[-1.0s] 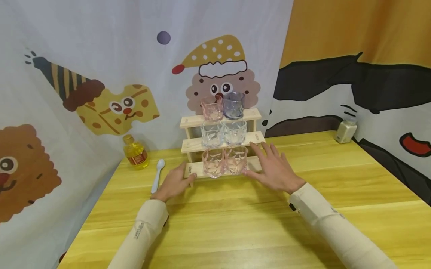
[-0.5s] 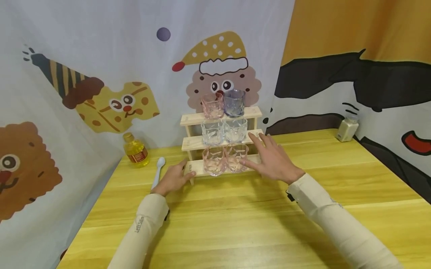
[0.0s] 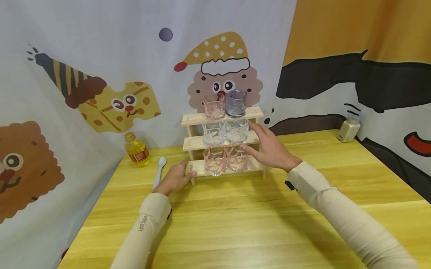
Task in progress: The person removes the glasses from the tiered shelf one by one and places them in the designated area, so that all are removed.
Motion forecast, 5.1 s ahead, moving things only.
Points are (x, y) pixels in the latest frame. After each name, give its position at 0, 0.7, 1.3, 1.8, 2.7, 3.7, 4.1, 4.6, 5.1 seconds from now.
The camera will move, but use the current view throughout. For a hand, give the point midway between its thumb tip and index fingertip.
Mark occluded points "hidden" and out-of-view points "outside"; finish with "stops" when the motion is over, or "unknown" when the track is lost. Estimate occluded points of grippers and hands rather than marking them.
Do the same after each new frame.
blue-gray glass: (236, 103) (236, 103) (235, 103) (236, 103) (244, 100) (280, 107) (278, 122) (275, 139) (274, 140)
right hand: (246, 134) (245, 103) (242, 93) (238, 95) (245, 91) (285, 97) (282, 115) (277, 133) (278, 135)

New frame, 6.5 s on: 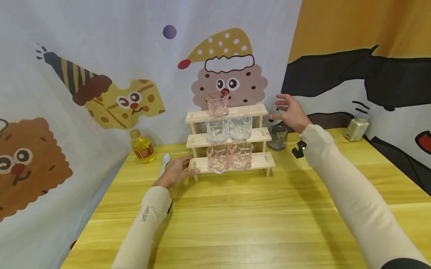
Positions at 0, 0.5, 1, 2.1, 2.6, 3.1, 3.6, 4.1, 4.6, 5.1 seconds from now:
pink glass: (218, 105) (218, 105) (218, 105) (217, 105) (218, 104) (224, 93) (257, 93) (278, 111) (283, 136) (287, 150)
right hand: (274, 105) (255, 96) (231, 96) (219, 97) (219, 96) (225, 85) (261, 82) (283, 101) (291, 128) (293, 144)

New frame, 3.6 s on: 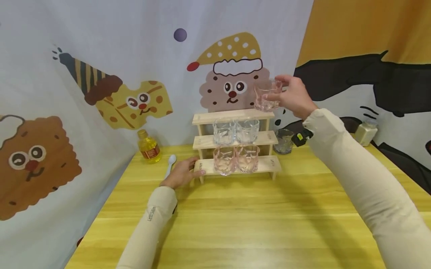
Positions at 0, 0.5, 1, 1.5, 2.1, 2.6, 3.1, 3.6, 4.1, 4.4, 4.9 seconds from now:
pink glass: (267, 96) (287, 114) (293, 139) (295, 153) (295, 156) (293, 155) (293, 155) (295, 152) stops
right hand: (270, 85) (291, 105) (298, 131) (300, 147) (296, 151) (296, 151) (295, 151) (292, 140) (279, 129) (264, 126) (251, 123)

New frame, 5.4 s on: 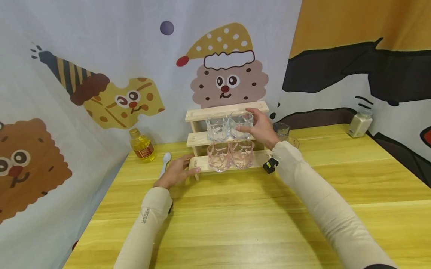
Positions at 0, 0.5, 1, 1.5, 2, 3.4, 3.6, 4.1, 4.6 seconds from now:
clear glass: (241, 126) (249, 125) (266, 128) (289, 149) (299, 173) (293, 166) stops
right hand: (242, 117) (251, 115) (269, 117) (295, 141) (304, 163) (296, 160) (296, 159) (294, 150) (266, 130)

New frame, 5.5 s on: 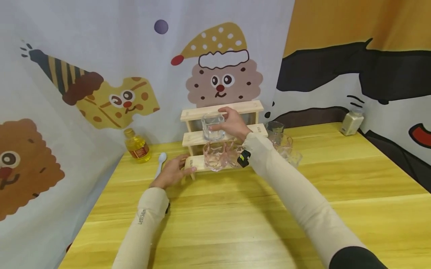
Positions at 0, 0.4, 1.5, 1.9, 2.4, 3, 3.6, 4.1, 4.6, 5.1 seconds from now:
clear glass: (213, 127) (213, 127) (238, 119) (267, 114) (293, 114) (299, 126) (295, 132) stops
right hand: (214, 119) (212, 119) (238, 109) (268, 104) (296, 104) (304, 117) (301, 124) (302, 126) (284, 126) (245, 145)

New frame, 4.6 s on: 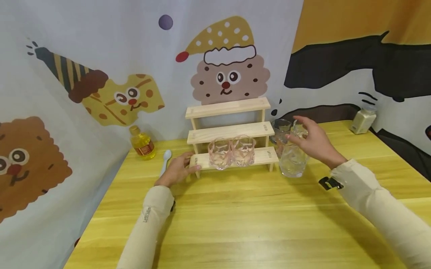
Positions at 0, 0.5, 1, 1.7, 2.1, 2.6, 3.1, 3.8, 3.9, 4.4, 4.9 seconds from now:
pink glass: (242, 151) (242, 151) (243, 151) (245, 152) (250, 151) (262, 145) (281, 141) (305, 133) (309, 131) (319, 134) (316, 142)
right hand: (292, 125) (251, 144) (243, 145) (244, 146) (249, 144) (262, 138) (281, 133) (308, 124) (311, 122) (323, 124) (316, 133)

